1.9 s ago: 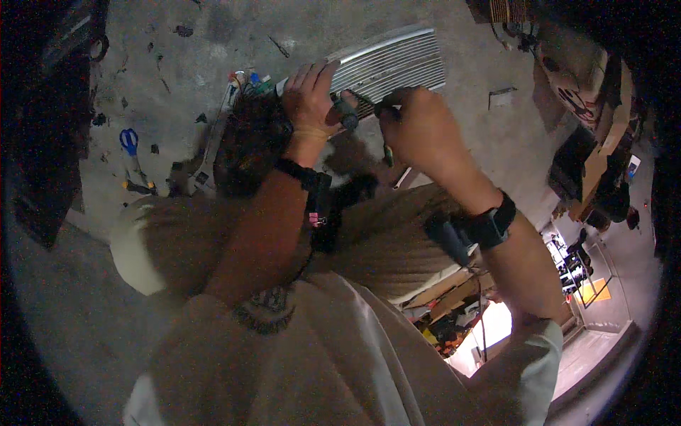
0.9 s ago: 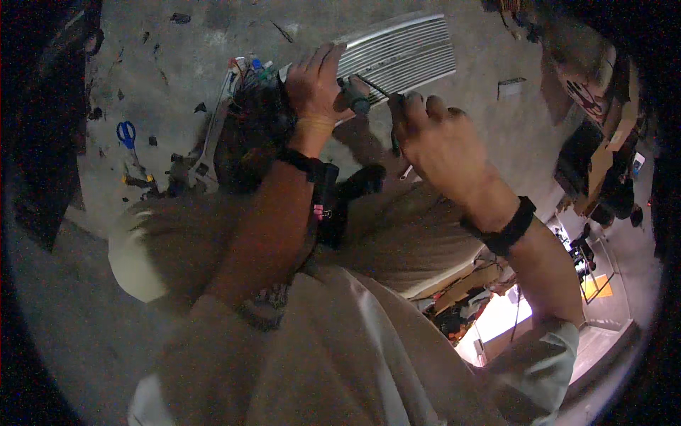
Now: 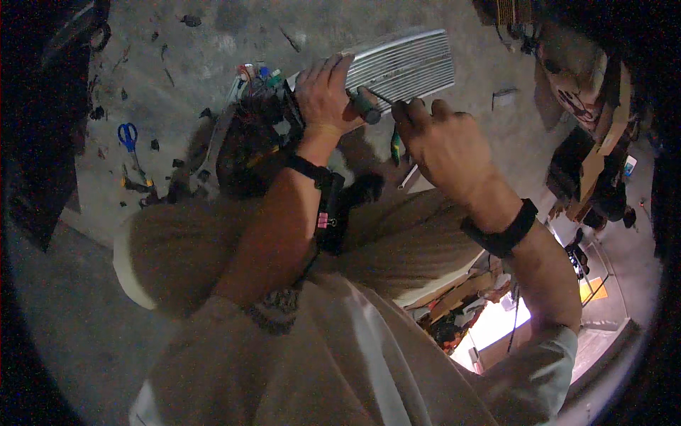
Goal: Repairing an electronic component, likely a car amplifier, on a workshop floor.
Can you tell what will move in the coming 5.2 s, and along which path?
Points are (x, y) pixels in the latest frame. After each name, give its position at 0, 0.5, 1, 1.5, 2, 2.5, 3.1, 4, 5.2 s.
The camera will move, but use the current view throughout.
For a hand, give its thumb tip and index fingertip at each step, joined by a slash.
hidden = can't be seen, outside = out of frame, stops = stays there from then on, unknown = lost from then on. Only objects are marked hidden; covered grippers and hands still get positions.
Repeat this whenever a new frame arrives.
gray-green-handled screwdriver: (365, 108) (368, 115) (370, 107) (373, 118) (377, 111) (384, 112) (386, 109) (387, 106) (383, 111)
left hand: (367, 89)/(347, 58) (366, 87)/(346, 60) (365, 106)/(347, 60) (369, 88)/(348, 59) (372, 102)/(352, 61) (373, 94)/(354, 59) (376, 100)/(353, 57) (375, 99)/(351, 57) (367, 87)/(351, 59)
right hand: (420, 138)/(405, 113) (408, 124)/(403, 110) (422, 128)/(416, 110) (415, 134)/(403, 108) (426, 122)/(418, 101) (419, 123)/(408, 104) (432, 117)/(416, 92) (430, 119)/(420, 100) (433, 131)/(413, 113)

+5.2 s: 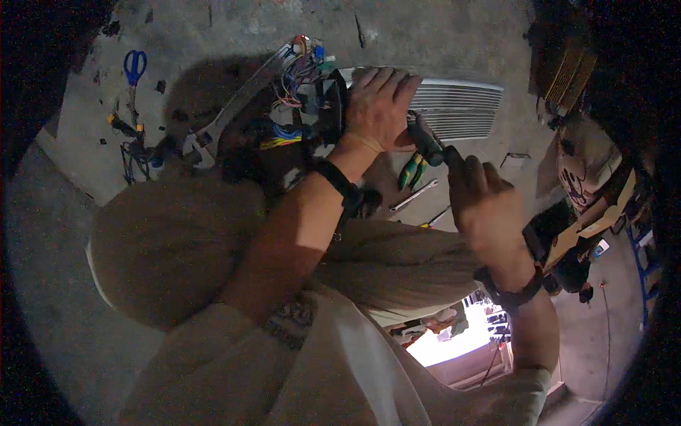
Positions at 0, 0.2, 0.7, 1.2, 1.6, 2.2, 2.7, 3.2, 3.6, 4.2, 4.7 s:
black-handled screwdriver: (450, 155) (449, 155) (453, 155) (453, 154) (460, 156) (452, 159) (459, 157) (452, 155) (457, 146) (474, 152) (471, 158)
gray-green-handled screwdriver: (425, 143) (424, 146) (427, 141) (428, 146) (430, 143) (427, 145) (433, 144) (418, 138) (401, 133) (373, 102) (368, 91)
left hand: (418, 113)/(415, 79) (421, 121)/(415, 77) (421, 130)/(414, 78) (422, 123)/(417, 79) (424, 131)/(418, 79) (419, 132)/(417, 79) (423, 130)/(420, 77) (428, 120)/(414, 76) (422, 134)/(421, 84) (400, 102)/(410, 73) (396, 90)/(405, 72)
right hand: (468, 184)/(458, 161) (460, 175)/(455, 152) (466, 176)/(466, 151) (463, 168)/(458, 149) (471, 171)/(463, 153) (456, 171)/(456, 154) (471, 180)/(462, 159) (459, 180)/(456, 159) (470, 164)/(465, 148) (478, 172)/(476, 161) (470, 180)/(468, 164)

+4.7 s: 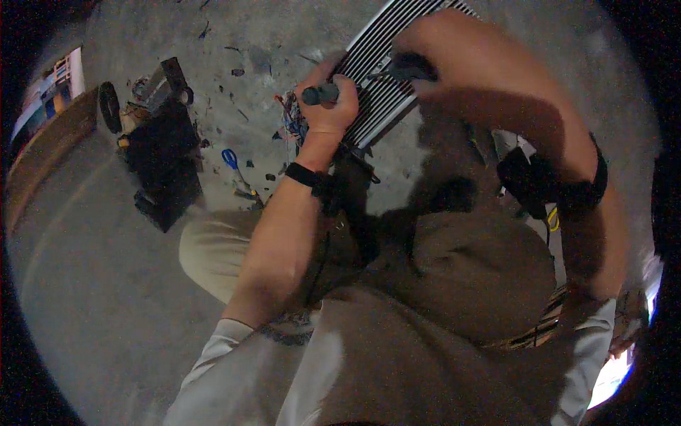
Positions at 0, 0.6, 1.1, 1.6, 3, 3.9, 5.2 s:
black-handled screwdriver: (402, 66) (404, 75) (389, 76) (379, 71) (426, 53) (414, 48) (353, 69)
gray-green-handled screwdriver: (320, 95) (344, 88) (359, 87) (371, 80) hidden hidden hidden
left hand: (343, 75)/(341, 56) (354, 70)/(350, 54) (368, 71)/(356, 54) (382, 69)/(362, 50) (380, 78)/(369, 71) (375, 78)/(363, 75) (377, 94)/(380, 89)
right hand: (429, 91)/(425, 76) (438, 87)/(413, 65) (414, 97)/(409, 83) (396, 84)/(396, 75) (431, 59)/(435, 48) (427, 53)/(428, 48) (368, 68)/(341, 53)

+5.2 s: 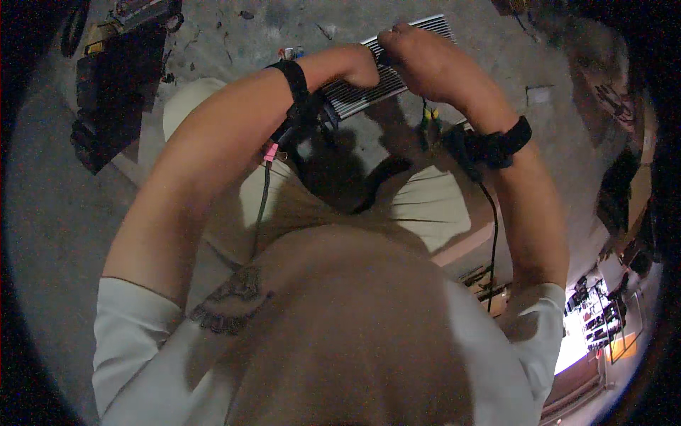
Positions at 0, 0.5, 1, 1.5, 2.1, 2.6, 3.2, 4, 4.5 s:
black-handled screwdriver: (385, 58) (386, 61) (370, 71) (402, 68) (392, 71) (390, 63) (396, 62) (450, 55) (473, 54)
left hand: (363, 80)/(361, 76) (364, 80)/(363, 78) (358, 81)/(356, 78) (354, 84)/(347, 77) (363, 82)/(361, 76) (367, 74)/(366, 71) (364, 79)/(360, 73) (322, 94)/(321, 70) (312, 92)/(309, 73)
right hand: (396, 61)/(382, 45) (375, 63)/(384, 48) (380, 70)/(390, 59) (394, 69)/(409, 52) (386, 76)/(397, 52) (396, 75)/(397, 57) (386, 66)/(404, 50) (481, 11)/(492, 3) (503, 67)/(494, 69)

